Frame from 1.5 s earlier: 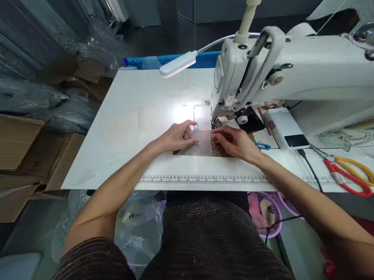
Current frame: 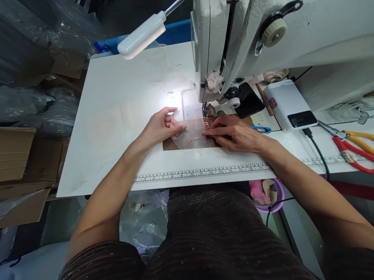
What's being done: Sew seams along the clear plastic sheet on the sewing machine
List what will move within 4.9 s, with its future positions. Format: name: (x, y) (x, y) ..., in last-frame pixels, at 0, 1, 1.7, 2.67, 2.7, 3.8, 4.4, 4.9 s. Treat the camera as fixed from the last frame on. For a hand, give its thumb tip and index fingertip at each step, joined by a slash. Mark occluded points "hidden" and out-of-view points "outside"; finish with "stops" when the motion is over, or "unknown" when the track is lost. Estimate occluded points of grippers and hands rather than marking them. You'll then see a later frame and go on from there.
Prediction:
translucent plastic sheet: (191, 134) (196, 129) (196, 129) (198, 133) (198, 133) (195, 117) (195, 118) (194, 115)
left hand: (186, 129)/(179, 112) (200, 126)/(201, 118) (198, 129)/(204, 114) (202, 129)/(201, 126) (202, 130)/(201, 127) (196, 124)/(197, 111) (198, 137)/(202, 134) (198, 139)/(201, 135)
right hand: (215, 137)/(201, 137) (212, 135)/(201, 133) (211, 134)/(199, 131) (213, 132)/(203, 131) (213, 132)/(203, 131) (222, 121)/(210, 116) (220, 117)/(213, 119) (215, 128)/(204, 124)

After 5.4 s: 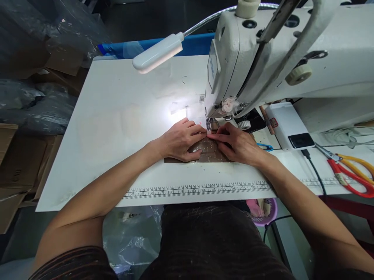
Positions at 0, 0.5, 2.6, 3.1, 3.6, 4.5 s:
translucent plastic sheet: (198, 124) (195, 119) (186, 116) (175, 112) (171, 93) hidden
left hand: (201, 150)/(206, 140) (201, 146)/(207, 133) (180, 108)/(185, 104) (163, 96)/(155, 110) (165, 92)/(176, 81) (94, 120)/(98, 119)
right hand: (217, 144)/(208, 136) (224, 138)/(213, 133) unknown

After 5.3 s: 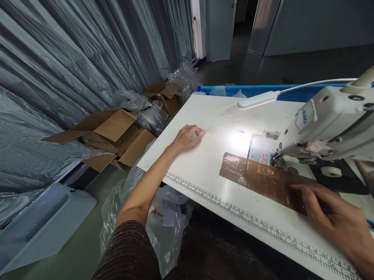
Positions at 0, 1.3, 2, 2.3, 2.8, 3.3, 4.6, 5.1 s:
translucent plastic sheet: (203, 135) (261, 172) (252, 171) (254, 172) (253, 171) (252, 170) (256, 171) (259, 169)
left hand: (199, 137)/(199, 138) (262, 156)/(255, 162) (251, 175)/(247, 152) (250, 178)/(249, 156) (249, 169)/(247, 154) (248, 168)/(245, 153) (262, 171)/(263, 163) (264, 169)/(274, 160)
right hand: (303, 195)/(294, 190) (271, 163)/(270, 165) (270, 174)/(260, 164) (274, 180)/(262, 169) (274, 176)/(262, 165) (274, 179)/(261, 171) (276, 188)/(262, 181) (278, 184)/(266, 175)

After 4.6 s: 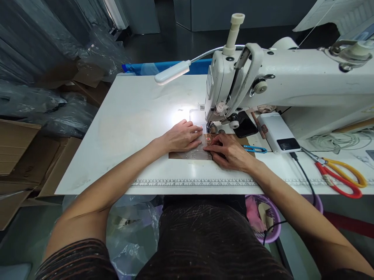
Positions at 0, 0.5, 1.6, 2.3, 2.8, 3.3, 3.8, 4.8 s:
translucent plastic sheet: (198, 145) (199, 142) (202, 144) (201, 134) (200, 127) stops
left hand: (201, 142)/(202, 136) (203, 140)/(208, 130) (203, 148)/(205, 141) (205, 144)/(204, 146) (203, 139)/(205, 141) stops
right hand: (213, 153)/(203, 151) (214, 149)/(205, 145) (214, 146)/(206, 141) (215, 144)/(207, 137) (224, 137)/(216, 134) (223, 138)/(215, 136) (217, 142)/(208, 137) (215, 148)/(205, 146)

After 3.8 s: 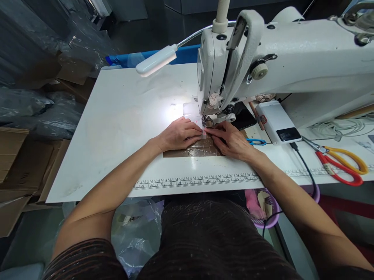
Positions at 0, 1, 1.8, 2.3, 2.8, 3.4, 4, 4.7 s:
left hand: (201, 139)/(202, 138) (201, 137)/(201, 138) (201, 139)/(200, 140) (201, 135)/(201, 137) (200, 134)/(204, 129) (201, 136)/(199, 137) (201, 139)/(200, 141) (199, 142)/(201, 137)
right hand: (214, 137)/(204, 132) (212, 144)/(201, 142) (215, 136)/(203, 131) (219, 131)/(209, 129) (218, 133)/(208, 131) (215, 133)/(205, 130) (214, 136)/(203, 131) (211, 138)/(202, 134)

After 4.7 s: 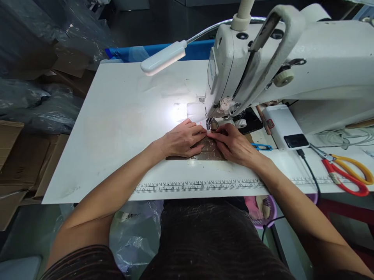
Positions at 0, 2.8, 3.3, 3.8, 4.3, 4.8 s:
translucent plastic sheet: (198, 122) (186, 112) (184, 111) (190, 120) (187, 134) (186, 140)
blue thread snips: (260, 147) (260, 147) (260, 147) (260, 147) (243, 146) (217, 128)
left hand: (203, 145)/(206, 139) (180, 106)/(181, 103) (173, 101)/(181, 98) (196, 121)/(198, 120) (204, 130)/(198, 133) (204, 131)/(195, 134)

